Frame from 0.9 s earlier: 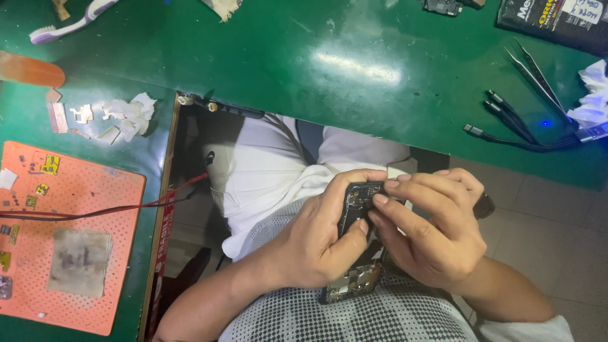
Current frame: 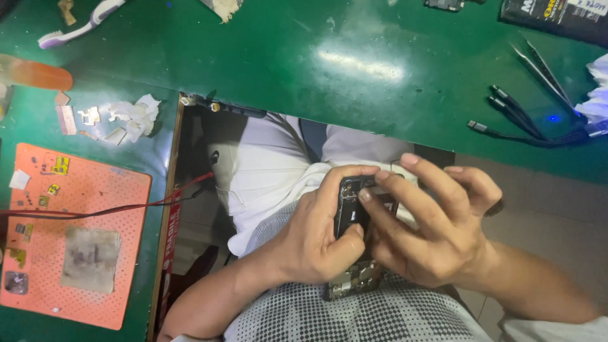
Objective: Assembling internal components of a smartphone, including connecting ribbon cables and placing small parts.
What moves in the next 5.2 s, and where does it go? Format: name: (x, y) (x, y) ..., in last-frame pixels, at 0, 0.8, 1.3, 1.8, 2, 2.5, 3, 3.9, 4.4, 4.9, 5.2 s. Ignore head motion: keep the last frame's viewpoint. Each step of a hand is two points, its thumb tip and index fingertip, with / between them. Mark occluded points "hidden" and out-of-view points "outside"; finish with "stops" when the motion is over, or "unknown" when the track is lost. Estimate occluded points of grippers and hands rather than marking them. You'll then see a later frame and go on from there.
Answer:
opened black smartphone: (359, 237) (354, 154) (376, 203) (378, 215) (376, 207) (376, 202) (376, 199) (380, 198) (383, 200) (383, 203) (386, 207)
left hand: (353, 228)/(372, 171) (308, 177)/(263, 128) (349, 219)/(349, 170) (347, 212)/(368, 195) (354, 202)/(367, 188) (357, 223)/(365, 195) (356, 220)/(364, 193) (354, 218)/(364, 191) (353, 222)/(366, 196) (355, 222)/(368, 196) (357, 225)/(372, 196)
right hand: (372, 231)/(366, 196) (398, 182)/(392, 172) (406, 185)/(390, 166) (408, 191)/(386, 173) (400, 198)/(378, 168) (371, 216)/(374, 183) (363, 210)/(371, 187) (362, 205)/(376, 188) (362, 210)/(378, 198) (362, 212)/(378, 200) (365, 216)/(380, 201)

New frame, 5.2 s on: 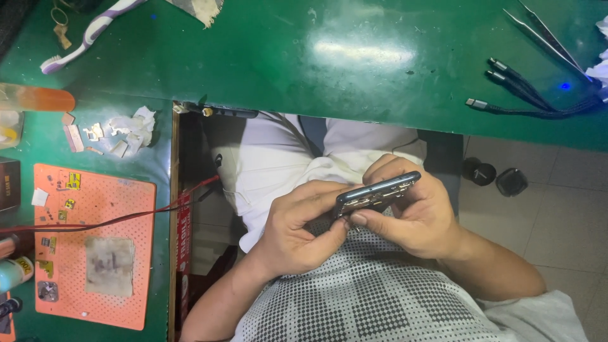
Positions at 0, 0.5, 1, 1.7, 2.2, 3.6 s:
opened black smartphone: (375, 199) (377, 197) (378, 196) (358, 201) (349, 191) (346, 195)
left hand: (348, 219)/(358, 189) (348, 218)/(359, 186) (349, 217)/(362, 188) (343, 205)/(347, 177) (336, 199)/(342, 171) (338, 211)/(339, 161)
right hand: (356, 210)/(369, 194) (352, 210)/(370, 193) (354, 210)/(371, 196) (363, 202)/(368, 148) (344, 215)/(356, 206) (367, 229)/(356, 226)

